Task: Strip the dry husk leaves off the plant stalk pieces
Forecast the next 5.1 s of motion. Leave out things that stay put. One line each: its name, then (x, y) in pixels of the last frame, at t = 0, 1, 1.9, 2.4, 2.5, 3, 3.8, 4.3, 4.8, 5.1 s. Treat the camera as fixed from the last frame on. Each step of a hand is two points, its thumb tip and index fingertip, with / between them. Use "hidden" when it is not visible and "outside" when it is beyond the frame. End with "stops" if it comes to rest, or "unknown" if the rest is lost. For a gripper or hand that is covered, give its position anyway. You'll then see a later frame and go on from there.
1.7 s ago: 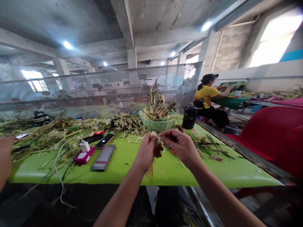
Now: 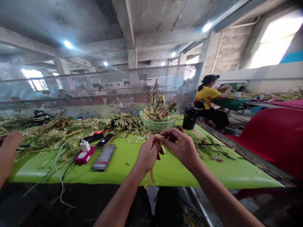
pale dry husk bundle: (153, 151) (151, 153) (153, 145) (151, 145) (151, 145) (143, 141) (136, 140) (136, 140) stops
thin tying string: hidden hidden hidden hidden hidden hidden hidden hidden (175, 131) (166, 135)
left hand: (159, 139)/(162, 145) (161, 143)/(163, 151) (148, 153)/(150, 163) (147, 157)/(148, 165) (146, 157)/(148, 163) (141, 151)/(142, 157) (136, 152)/(137, 157) stops
right hand: (162, 138)/(161, 136) (159, 138)/(159, 138) (159, 129)/(160, 131) (157, 129)/(159, 130) (157, 129)/(158, 130) (169, 131)/(170, 125) (190, 143)/(187, 142) (178, 140)/(176, 140) (177, 129)/(178, 129) (166, 136)/(168, 136)

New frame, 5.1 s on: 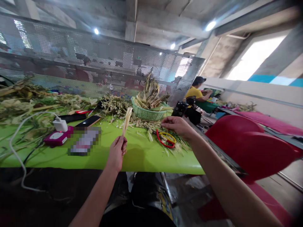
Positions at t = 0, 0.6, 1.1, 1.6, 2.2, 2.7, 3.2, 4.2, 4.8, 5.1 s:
pale dry husk bundle: (126, 123) (135, 118) (133, 121) (125, 119) (141, 124) (127, 118) (144, 123) (142, 119) (166, 156) (151, 129)
thin tying string: (160, 124) (140, 135) (140, 134) (139, 139) (137, 137) (140, 135) (141, 134) (141, 138) (146, 140) (140, 138)
left hand: (125, 136)/(126, 141) (134, 130)/(137, 134) (131, 133)/(134, 136) (125, 131)/(128, 134) (135, 134)/(135, 142) (124, 130)/(128, 135) (138, 134)/(140, 140) (136, 131)/(137, 137) (145, 146)/(148, 152) (137, 133)/(138, 139)
right hand: (161, 125)/(162, 125) (141, 135)/(142, 136) (141, 134)/(142, 135) (140, 140)/(142, 140) (138, 138)/(139, 139) (147, 135)/(147, 137) (144, 134)/(143, 137) (143, 139)/(144, 141) (147, 137)/(148, 139) (143, 140)/(143, 143)

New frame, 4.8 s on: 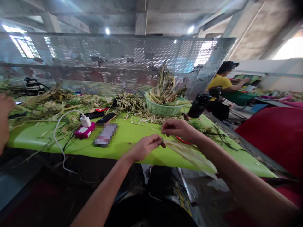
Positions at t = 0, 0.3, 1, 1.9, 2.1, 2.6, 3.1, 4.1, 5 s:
pale dry husk bundle: (185, 151) (167, 124) (178, 154) (174, 152) (174, 133) (157, 128) (155, 137) (160, 137) (156, 140)
thin tying string: (162, 136) (155, 133) (162, 136) (161, 136) (155, 132) hidden hidden hidden hidden
left hand: (161, 141)/(164, 147) (152, 129)/(154, 134) (161, 141)/(162, 146) (161, 142)/(162, 146) (155, 130)/(157, 136) (150, 132)/(152, 135) (154, 141)/(154, 139) (161, 143)/(160, 148) (157, 139)/(156, 143)
right hand: (162, 132)/(164, 134) (158, 135)/(158, 138) (162, 133)/(163, 135) (161, 132)/(162, 133) (161, 133)/(162, 136) (155, 135)/(156, 137) (159, 135)/(159, 136) (166, 141)/(166, 142) (161, 145)/(161, 147)

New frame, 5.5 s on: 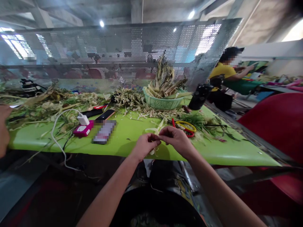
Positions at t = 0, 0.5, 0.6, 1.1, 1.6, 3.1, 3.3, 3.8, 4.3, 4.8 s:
left hand: (163, 141)/(159, 139) (159, 138)/(155, 139) (159, 138)/(155, 139) (159, 140)/(154, 138) (156, 141)/(156, 138) (150, 135)/(149, 137) (152, 133)/(151, 135) (153, 133)/(150, 135) (159, 139)/(155, 138) (156, 137)/(152, 137)
right hand: (158, 137)/(160, 136) (160, 138)/(157, 135) (159, 138)/(158, 138) (160, 139)/(161, 141) (159, 141)/(160, 143) (162, 138)/(163, 140) (161, 139)/(162, 142) (161, 138)/(163, 141) (156, 134)/(157, 137) (158, 137)/(158, 139)

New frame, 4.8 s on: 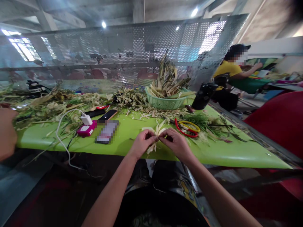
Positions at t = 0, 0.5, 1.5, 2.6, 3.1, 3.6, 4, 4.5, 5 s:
pale dry husk bundle: (156, 134) (156, 135) (156, 135) (154, 134) (160, 130) (161, 127) (154, 124) (152, 124) (149, 125)
thin tying string: hidden hidden hidden (159, 137) (159, 134) (160, 131) (160, 128) (160, 132) hidden
left hand: (159, 137)/(154, 137) (158, 139)/(155, 137) (157, 136)/(159, 136) (152, 139)/(151, 138) (159, 144)/(159, 144) (161, 137)/(163, 136) (159, 134)/(158, 132) (156, 133)/(155, 133) (157, 133)/(154, 134)
right hand: (160, 137)/(161, 139) (161, 139)/(160, 140) (159, 137)/(157, 136) (165, 137)/(164, 140) (162, 133)/(162, 137) (165, 130)/(164, 130) (165, 131)/(162, 129) (167, 132)/(168, 132) (156, 138)/(156, 131)

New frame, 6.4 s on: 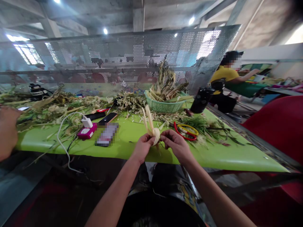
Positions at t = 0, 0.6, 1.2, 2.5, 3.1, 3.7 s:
pale dry husk bundle: (154, 131) (150, 130) (145, 128) (139, 127) stops
scissors with red and yellow handles: (185, 131) (185, 131) (183, 132) (183, 138) (168, 150) (167, 150)
left hand: (159, 137)/(158, 136) (154, 136)/(153, 138) (148, 133)/(147, 136) (141, 133)/(145, 134) stops
right hand: (161, 137)/(162, 138) (175, 130)/(175, 128) (185, 128)/(182, 122) (179, 139)/(175, 130) (164, 150)/(163, 143) (163, 150)/(162, 148)

